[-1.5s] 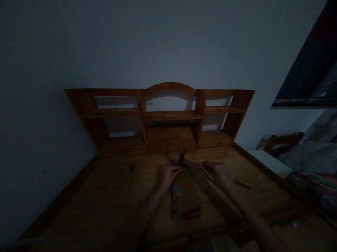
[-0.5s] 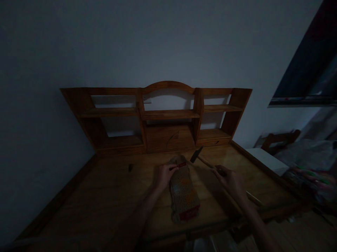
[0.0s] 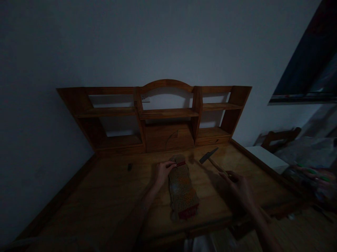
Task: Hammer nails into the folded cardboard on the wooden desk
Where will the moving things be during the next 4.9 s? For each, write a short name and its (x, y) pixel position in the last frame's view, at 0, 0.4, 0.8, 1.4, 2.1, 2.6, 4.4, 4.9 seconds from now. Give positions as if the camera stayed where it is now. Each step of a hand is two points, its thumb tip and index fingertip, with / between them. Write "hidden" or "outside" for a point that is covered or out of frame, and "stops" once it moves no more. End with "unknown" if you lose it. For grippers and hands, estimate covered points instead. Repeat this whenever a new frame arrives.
right hand: (224, 175)/(224, 173) (225, 178)/(224, 178) (223, 181)/(225, 180) stops

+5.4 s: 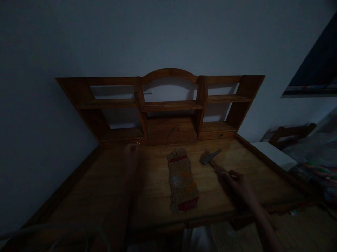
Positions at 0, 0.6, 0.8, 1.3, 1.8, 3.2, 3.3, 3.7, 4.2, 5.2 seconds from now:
small metal nail: (138, 143) (175, 159) (178, 161) (179, 161) (178, 162) (177, 162) (178, 162) (180, 162) stops
left hand: (142, 144)/(141, 146) (177, 159)/(175, 159) (180, 161)/(179, 162) (179, 162)/(179, 162) (179, 162)/(180, 163) (178, 162)/(179, 163) (178, 162)/(180, 163) (179, 162)/(181, 163) stops

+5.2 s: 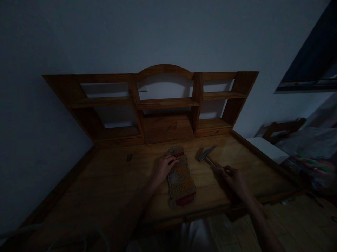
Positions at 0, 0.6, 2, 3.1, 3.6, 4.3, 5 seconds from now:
hammer with wooden handle: (219, 167) (202, 160) (199, 157) stops
right hand: (221, 170)/(222, 171) (203, 161)/(204, 159) (199, 160)/(202, 158) stops

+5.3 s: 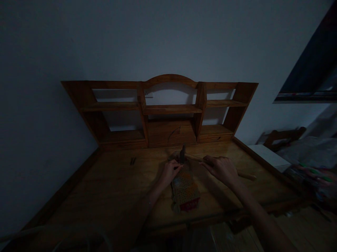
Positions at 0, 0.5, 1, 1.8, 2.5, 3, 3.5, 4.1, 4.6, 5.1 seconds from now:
hammer with wooden handle: (203, 162) (203, 162) (204, 162) (204, 162) (204, 161) (214, 164) (224, 171) (228, 176) stops
right hand: (204, 163)/(207, 162) (204, 163)/(206, 162) (204, 164)/(207, 162) (205, 163)/(206, 162) (204, 163)/(206, 162) (214, 165)/(216, 164) (228, 173)/(227, 173) (231, 179)/(229, 179) stops

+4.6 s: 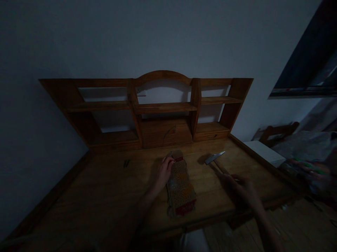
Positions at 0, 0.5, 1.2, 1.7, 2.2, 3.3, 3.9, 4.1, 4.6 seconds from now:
hammer with wooden handle: (226, 175) (226, 175) (207, 163) (201, 162) (200, 163) (211, 166) (229, 174) stops
left hand: (173, 163)/(176, 163) (176, 166)/(177, 165) (176, 167)/(179, 167) (176, 167)/(179, 166) (177, 168)/(178, 166) (176, 168)/(178, 168) (168, 165)/(168, 162) (168, 164)/(167, 165) (171, 161)/(172, 161)
right hand: (229, 177)/(226, 177) (229, 178)/(226, 176) (208, 166)/(210, 164) (201, 164)/(204, 164) (200, 165)/(203, 164) (210, 167)/(211, 168) (232, 178)/(228, 179) stops

